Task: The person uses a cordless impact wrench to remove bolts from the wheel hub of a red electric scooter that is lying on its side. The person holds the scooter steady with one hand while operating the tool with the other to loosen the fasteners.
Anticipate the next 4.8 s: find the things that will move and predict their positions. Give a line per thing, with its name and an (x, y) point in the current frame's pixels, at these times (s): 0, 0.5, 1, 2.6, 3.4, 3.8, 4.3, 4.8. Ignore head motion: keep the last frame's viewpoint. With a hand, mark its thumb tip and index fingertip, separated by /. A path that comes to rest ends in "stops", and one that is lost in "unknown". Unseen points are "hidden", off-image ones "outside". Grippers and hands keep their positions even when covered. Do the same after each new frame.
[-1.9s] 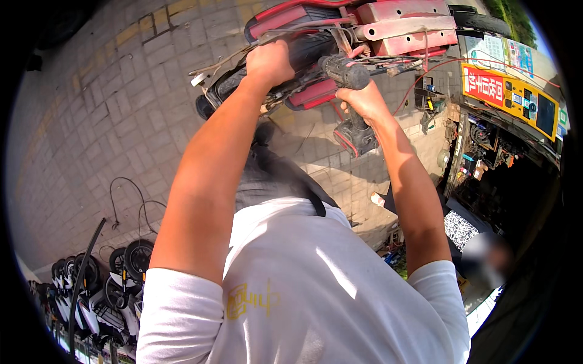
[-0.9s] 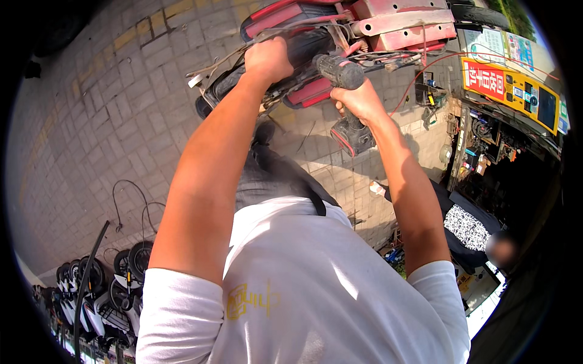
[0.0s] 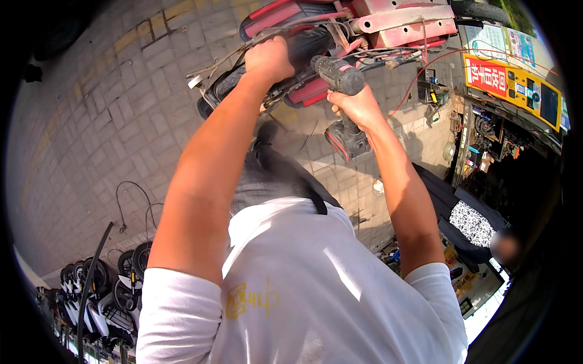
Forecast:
left hand: (287, 72)/(275, 49) (264, 84)/(252, 63) (274, 73)/(265, 57) (280, 71)/(269, 55) (279, 72)/(268, 56) (279, 73)/(268, 56) (279, 71)/(270, 54) (279, 69)/(272, 52)
right hand: (330, 97)/(331, 92) (333, 92)/(332, 79) (331, 91)/(330, 81) (334, 90)/(332, 76) (331, 96)/(330, 84) (328, 99)/(328, 89) (330, 90)/(332, 87) (330, 92)/(327, 79)

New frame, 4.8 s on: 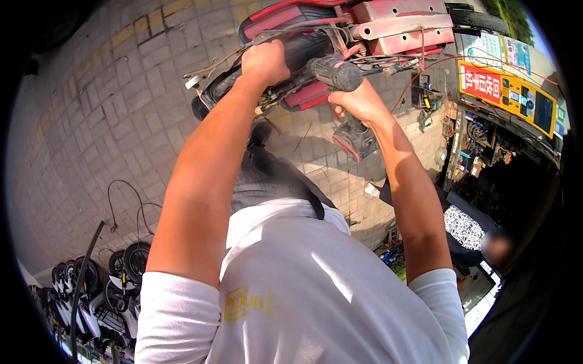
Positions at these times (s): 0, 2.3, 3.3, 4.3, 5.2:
right hand: (330, 95)/(327, 83) (332, 94)/(331, 80) (333, 97)/(331, 79) (333, 99)/(332, 76) (341, 96)/(340, 85)

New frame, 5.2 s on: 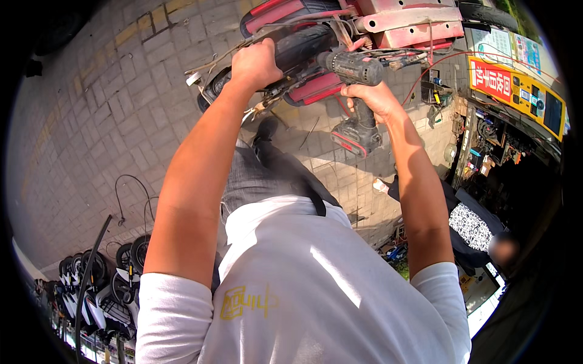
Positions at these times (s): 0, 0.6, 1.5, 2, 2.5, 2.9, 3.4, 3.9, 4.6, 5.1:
black and red cordless impact wrench: (357, 83) (351, 86) (352, 79) (346, 89) (350, 92) (349, 87) (348, 84) (349, 83) (341, 93) (350, 82)
right hand: (344, 90)/(343, 79) (338, 95)/(338, 82) (339, 87)/(339, 77) (331, 96)/(332, 82) (334, 95)/(335, 92) (333, 89)/(335, 84) (334, 91)/(334, 80) (334, 89)/(334, 80) (325, 101)/(326, 92) (336, 90)/(335, 76)

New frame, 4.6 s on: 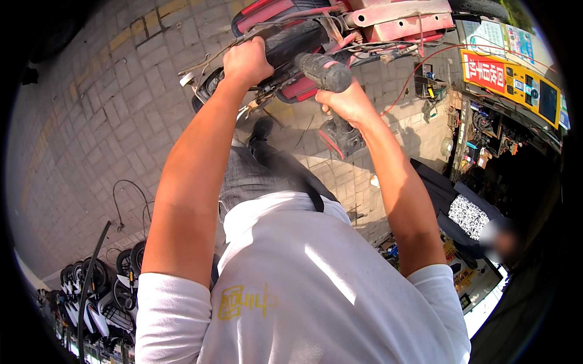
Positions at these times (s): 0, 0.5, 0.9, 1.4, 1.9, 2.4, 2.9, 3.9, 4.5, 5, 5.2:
black and red cordless impact wrench: (332, 86) (341, 75) (341, 77) (338, 80) (343, 76) (332, 89) (341, 76) (336, 87) (345, 73) (341, 75) (339, 82)
right hand: (317, 95)/(317, 86) (327, 84)/(326, 71) (327, 87)/(325, 71) (324, 91)/(322, 70) (328, 86)/(327, 70) (318, 96)/(317, 87) (327, 85)/(327, 74) (320, 90)/(322, 88) (331, 76)/(331, 71) (326, 83)/(327, 75) (325, 89)/(324, 72)

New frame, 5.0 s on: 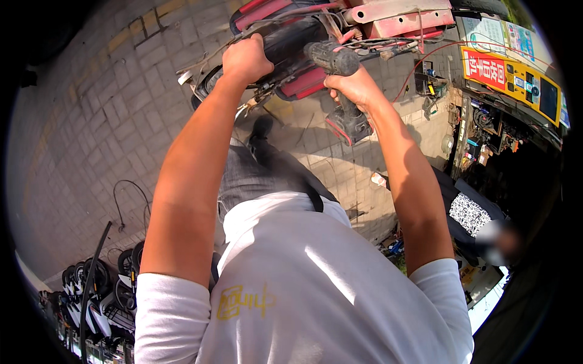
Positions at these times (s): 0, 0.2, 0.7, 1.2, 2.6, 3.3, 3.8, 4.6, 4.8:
black and red cordless impact wrench: (340, 73) (338, 79) (341, 75) (346, 83) (347, 77) (345, 79) (351, 81) (336, 78) (333, 79)
left hand: (267, 65)/(255, 49) (266, 66)/(254, 49) (265, 67)/(254, 50) (265, 66)/(256, 50) (266, 66)/(256, 51) (267, 66)/(255, 49) (265, 67)/(254, 51) (272, 60)/(265, 46) (275, 58)/(267, 45)
right hand: (325, 81)/(326, 73) (324, 86)/(323, 70) (327, 83)/(326, 66) (335, 91)/(334, 83) (333, 83)/(333, 74) (331, 86)/(331, 74) (337, 87)/(334, 74) (322, 87)/(322, 72) (320, 87)/(320, 74)

